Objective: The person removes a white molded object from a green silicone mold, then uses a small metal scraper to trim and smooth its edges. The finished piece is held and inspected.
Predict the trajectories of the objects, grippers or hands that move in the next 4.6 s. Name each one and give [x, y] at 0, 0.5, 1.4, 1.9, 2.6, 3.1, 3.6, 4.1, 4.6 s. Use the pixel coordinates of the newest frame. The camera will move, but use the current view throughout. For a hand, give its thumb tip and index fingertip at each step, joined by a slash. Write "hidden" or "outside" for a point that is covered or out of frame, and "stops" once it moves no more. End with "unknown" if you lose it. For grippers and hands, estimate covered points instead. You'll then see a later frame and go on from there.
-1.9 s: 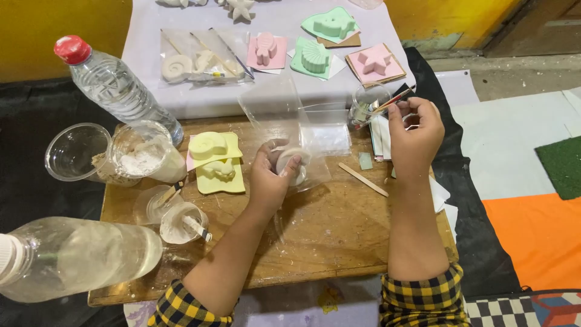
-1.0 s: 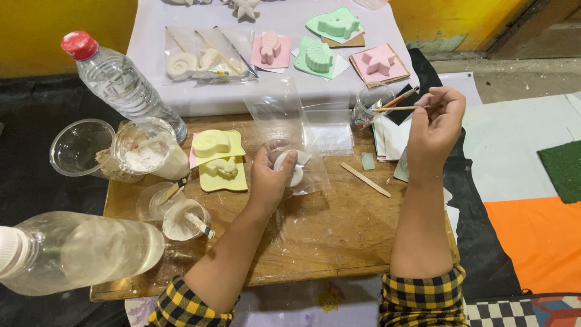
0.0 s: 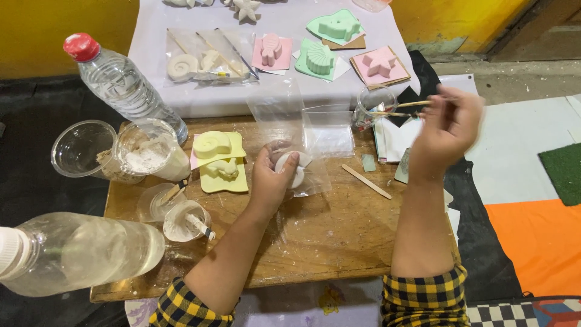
clear plastic bag with white plaster shell: [285, 141] [330, 162] [324, 149] [320, 150] [303, 157] [300, 154] [300, 146] [286, 132] [290, 130]
thin wooden paintbrush: [416, 104] [403, 101] [346, 81] [330, 128] [319, 161] [319, 159] [326, 155] [305, 134] [310, 134]
left hand: [297, 157]/[288, 146] [320, 192]/[323, 166] [319, 180]/[310, 152] [316, 180]/[311, 155] [306, 165]/[305, 156] [305, 167]/[304, 153] [305, 174]/[315, 150] [298, 168]/[302, 145] [305, 166]/[302, 144]
right hand: [444, 94]/[440, 91] [489, 82]/[483, 77] [352, 30]/[352, 40] [334, 81]/[324, 83] [299, 144]/[296, 123] [304, 104]/[304, 121] [303, 110]/[304, 90] [406, 86]/[391, 97] [383, 115]/[376, 111]

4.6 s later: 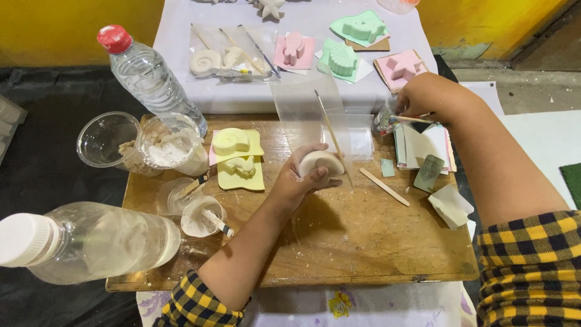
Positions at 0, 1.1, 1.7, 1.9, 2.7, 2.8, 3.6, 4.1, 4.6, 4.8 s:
clear plastic bag with white plaster shell: [312, 132] [318, 133] [337, 136] [335, 136] [342, 145] [343, 145] [332, 138] [313, 134] [314, 135] [318, 140]
thin wooden paintbrush: [333, 136] [338, 137] [346, 142] [345, 144] [351, 140] [350, 140] [339, 138] [324, 121] stops
small blue paint tube: hidden [432, 85] [368, 47] [354, 90] [365, 125] [362, 125] [345, 152] [338, 145] [337, 149] [342, 148]
left hand: [326, 169]/[323, 146] [328, 171]/[329, 149] [337, 173]/[335, 154] [336, 174]/[335, 154] [337, 175]/[334, 157] [337, 176]/[334, 157] [329, 166]/[323, 147] [318, 157]/[310, 140] stops
right hand: [406, 121]/[398, 116] [437, 89]/[440, 86] [362, 55]/[363, 37] [353, 95]/[350, 88] [370, 114]/[365, 115] [366, 113]/[367, 114] [362, 82]/[341, 100] [329, 172]/[322, 139] [334, 173]/[333, 149] [335, 165]/[336, 151]

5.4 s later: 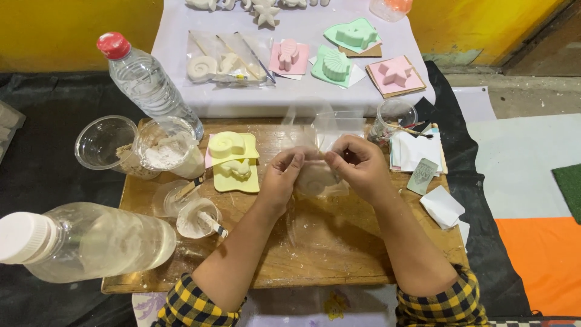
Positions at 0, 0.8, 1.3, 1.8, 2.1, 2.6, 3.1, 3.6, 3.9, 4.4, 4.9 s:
thin wooden paintbrush: hidden hidden hidden hidden [313, 179] [316, 177] [317, 176] [317, 173] [319, 172] [320, 170] [319, 167]
left hand: [301, 150]/[310, 153] [285, 148]/[302, 149] [312, 168]/[315, 164] [316, 176]/[314, 172] [304, 175]/[306, 176] [309, 161]/[309, 166] [287, 149]/[313, 160] [286, 156]/[281, 133] [310, 163]/[305, 147] [298, 153]/[297, 158] [303, 152]/[310, 151]
right hand: [322, 155]/[330, 166] [317, 164]/[321, 170] [321, 167]/[321, 173] [320, 164]/[322, 171] [322, 165]/[324, 169] [322, 166]/[329, 161] [327, 156]/[327, 160] [323, 169]/[322, 145] [328, 161]/[327, 147] [334, 147]/[335, 151] [331, 150]/[331, 136]

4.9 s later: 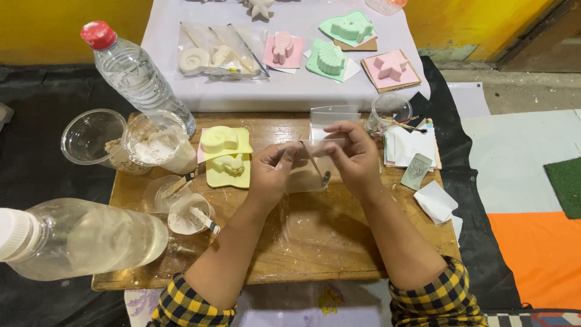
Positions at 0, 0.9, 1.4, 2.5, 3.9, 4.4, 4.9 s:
clear plastic bag with white plaster shell: [306, 165] [290, 134] [173, 30] [225, 52] [193, 50] stops
thin wooden paintbrush: [313, 162] [225, 62] [185, 18] hidden [198, 48] stops
small blue paint tube: [326, 177] [236, 85] [198, 46] hidden [208, 55] stops
left hand: [297, 147]/[305, 145] [261, 132]/[277, 128] [291, 152]/[285, 145] [274, 148]/[285, 156] [305, 145]/[304, 160] [300, 140]/[292, 160] [312, 146]/[309, 156]
right hand: [325, 145]/[326, 130] [303, 103]/[303, 111] outside/[182, 2] [216, 26]/[234, 31] [385, 22]/[386, 18] [399, 34]/[403, 32] [370, 18]/[380, 11]

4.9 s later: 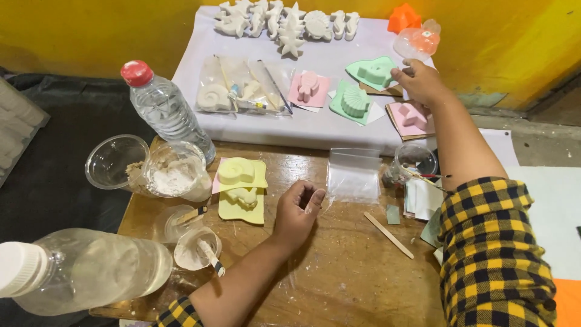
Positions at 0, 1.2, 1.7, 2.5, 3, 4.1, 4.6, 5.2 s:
green silicone dolphin mold with plaster cast: [374, 72] [374, 72] [374, 72] [368, 73] [369, 73] [304, 160] [318, 181] [315, 177]
brown cardboard piece: [383, 90] [383, 90] hidden hidden hidden [317, 178] [548, 216] [469, 203]
left hand: [323, 193]/[319, 201] [316, 191]/[311, 207] [308, 189]/[300, 181] [308, 189]/[304, 179] [309, 189]/[305, 179] [278, 174]/[325, 171] [324, 194]/[327, 170] [323, 187]/[319, 158]

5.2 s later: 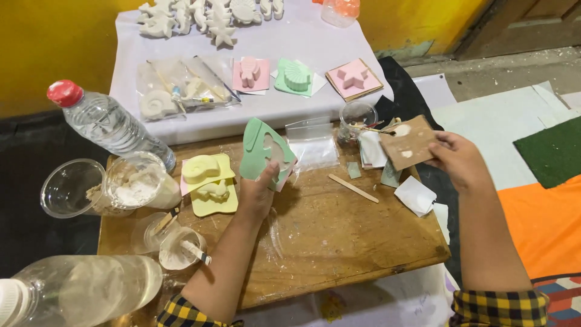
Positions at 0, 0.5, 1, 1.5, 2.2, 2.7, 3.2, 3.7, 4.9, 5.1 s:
green silicone dolphin mold with plaster cast: [267, 154] [265, 155] [262, 156] [260, 155] [261, 155] [261, 155] [260, 154] [262, 155] [258, 166] [259, 166]
brown cardboard piece: [409, 143] [386, 142] [384, 150] [384, 150] [384, 150] [384, 150] [384, 150] [372, 147] [380, 146] [380, 146]
small gray-green sandpaper strip: [390, 175] [390, 175] [393, 174] [404, 154] [379, 157] [379, 157] [379, 157] [384, 145] [370, 150] [370, 150]
left hand: [276, 162]/[268, 136] [272, 157]/[272, 144] [271, 157]/[271, 143] [272, 158]/[268, 139] [271, 156]/[272, 144] [270, 157]/[272, 145] [269, 157]/[271, 144] [270, 158]/[271, 146] [264, 154]/[276, 165] [263, 151]/[278, 160]
right hand: [431, 143]/[430, 134] [402, 147]/[415, 139] [390, 181]/[398, 172] [419, 144]/[416, 145] [398, 122]/[406, 117] [387, 114]/[393, 106] [395, 150]/[399, 128] [392, 162]/[390, 131] [288, 165]/[294, 172] [292, 160]/[299, 168]

